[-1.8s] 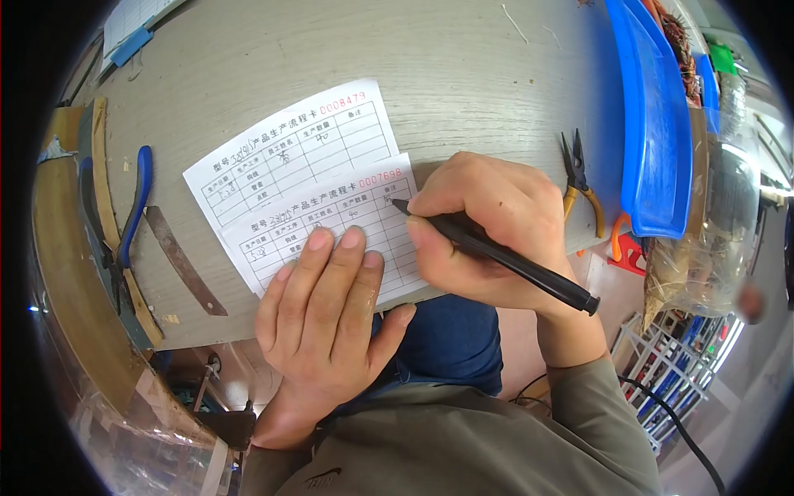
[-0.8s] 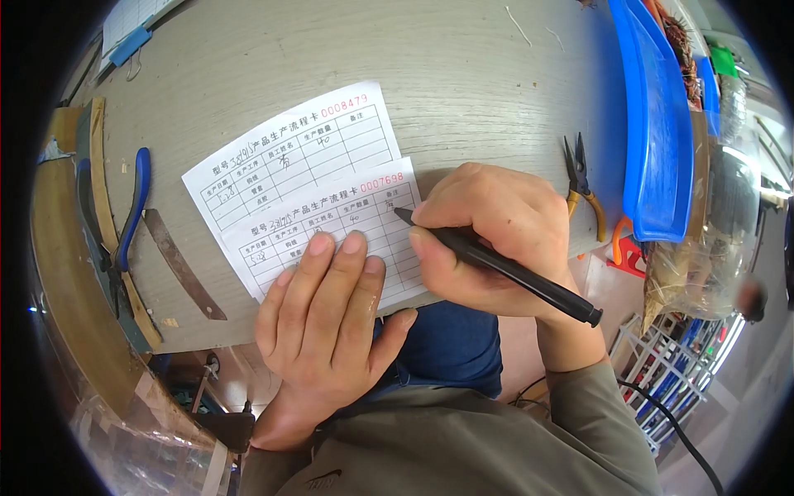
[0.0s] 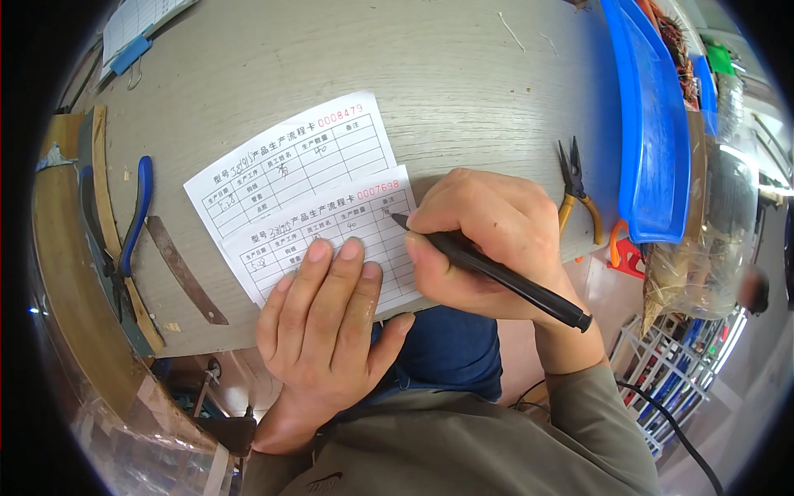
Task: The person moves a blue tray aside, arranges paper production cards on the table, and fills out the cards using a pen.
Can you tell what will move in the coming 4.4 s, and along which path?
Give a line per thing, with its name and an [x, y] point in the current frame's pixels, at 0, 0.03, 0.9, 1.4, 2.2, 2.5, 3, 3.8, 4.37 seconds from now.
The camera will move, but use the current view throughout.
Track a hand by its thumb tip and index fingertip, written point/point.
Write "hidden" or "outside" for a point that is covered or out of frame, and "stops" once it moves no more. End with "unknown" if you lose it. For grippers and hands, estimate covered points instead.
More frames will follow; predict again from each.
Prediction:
right hand: [418, 240]/[429, 231] [418, 240]/[428, 231] [420, 240]/[426, 234] [427, 235]/[438, 225] stops

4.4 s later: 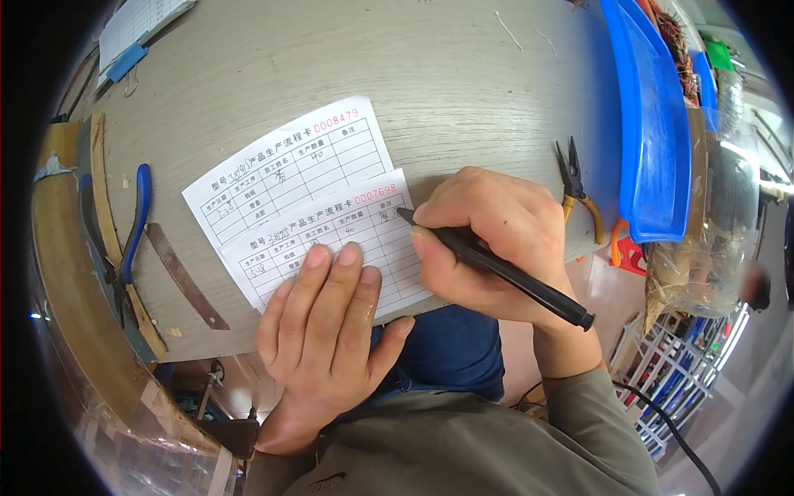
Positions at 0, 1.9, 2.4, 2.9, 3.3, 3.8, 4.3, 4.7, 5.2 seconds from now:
black pen: [495, 265] hidden hidden hidden [549, 411] [571, 407] [580, 380] [588, 380] [611, 362]

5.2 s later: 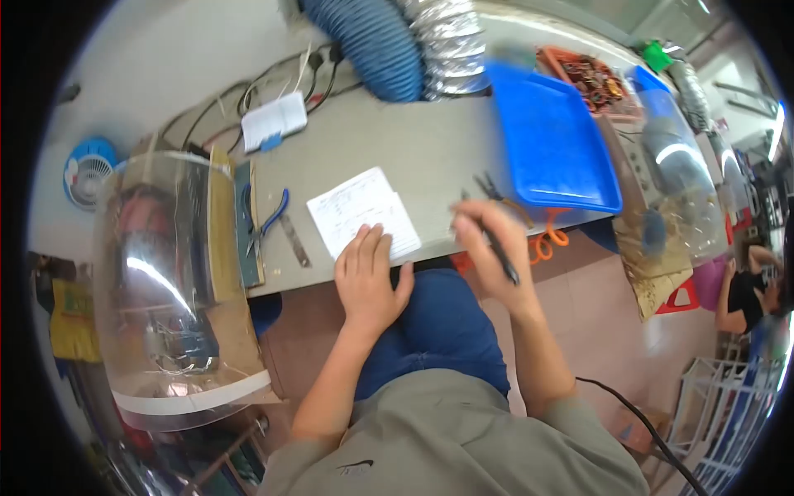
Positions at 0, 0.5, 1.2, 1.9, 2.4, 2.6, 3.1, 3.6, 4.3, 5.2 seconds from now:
black pen: [493, 241] [398, 185] [500, 209] [504, 224] [481, 211] [472, 218] [450, 233] [472, 214] [442, 206] [430, 246]
white production card numbered 0008479: [349, 196] [353, 206] [432, 202] [438, 215] [424, 223] [420, 231] [409, 246] [430, 235] [400, 227] [400, 228]
white production card numbered 0007698: [376, 232] [376, 232] [361, 212] [364, 220] [391, 194] [387, 188] stops
left hand: [404, 269]/[389, 241] [400, 271]/[388, 244] [400, 262]/[386, 236] [368, 265]/[353, 243] [364, 223]/[358, 204] [358, 223]/[349, 197] [358, 220]/[352, 192] [359, 225]/[352, 197] [375, 265]/[366, 240] [390, 267]/[372, 249]
right hand: [462, 228]/[457, 216] [378, 185]/[376, 170] [471, 195]/[471, 181] [474, 210]/[475, 195] [457, 204]/[453, 190] [452, 209]/[447, 193] [442, 227]/[443, 208] [463, 208]/[464, 190] [422, 193]/[422, 181] [414, 248]/[407, 227]

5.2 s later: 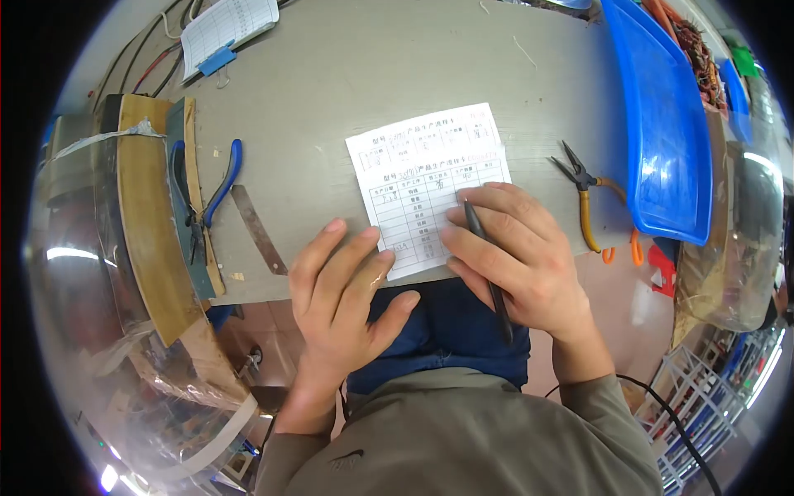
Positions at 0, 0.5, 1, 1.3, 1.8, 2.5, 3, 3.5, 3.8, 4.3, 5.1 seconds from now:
black pen: [489, 273] [533, 283] [476, 285] [472, 283] [467, 283] [481, 282] [473, 284] stops
white production card numbered 0008479: [437, 215] [437, 195] stops
left hand: [413, 287]/[385, 254] [411, 282]/[389, 253] [405, 282]/[390, 253] [398, 278]/[388, 253] [394, 274]/[389, 253] [393, 272]/[388, 252] stops
right hand: [458, 263]/[454, 234] [467, 258]/[460, 220] [430, 268]/[433, 261] [424, 266]/[429, 259] [421, 266]/[423, 257] [431, 264]/[434, 256] [424, 263]/[427, 256] stops

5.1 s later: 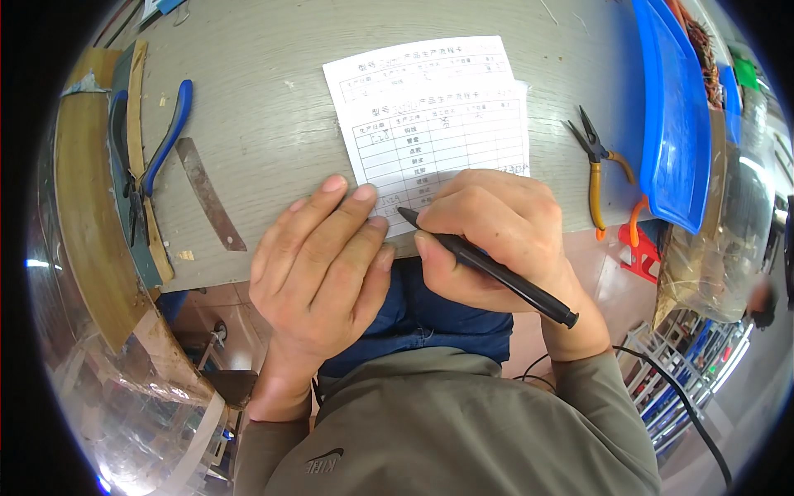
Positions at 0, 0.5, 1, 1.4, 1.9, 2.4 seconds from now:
black pen: [488, 264] [489, 263] [528, 283] [580, 381] [623, 440] [624, 447]
left hand: [378, 240]/[378, 220] [378, 240]/[378, 220] [374, 243]/[374, 227] [372, 247]/[361, 225] [382, 263]/[368, 226] [359, 236]/[349, 208]
right hand: [424, 234]/[436, 227] [429, 233]/[438, 225] [468, 259]/[480, 256] [562, 390]/[580, 384] [624, 456]/[629, 449] [626, 462]/[629, 456]

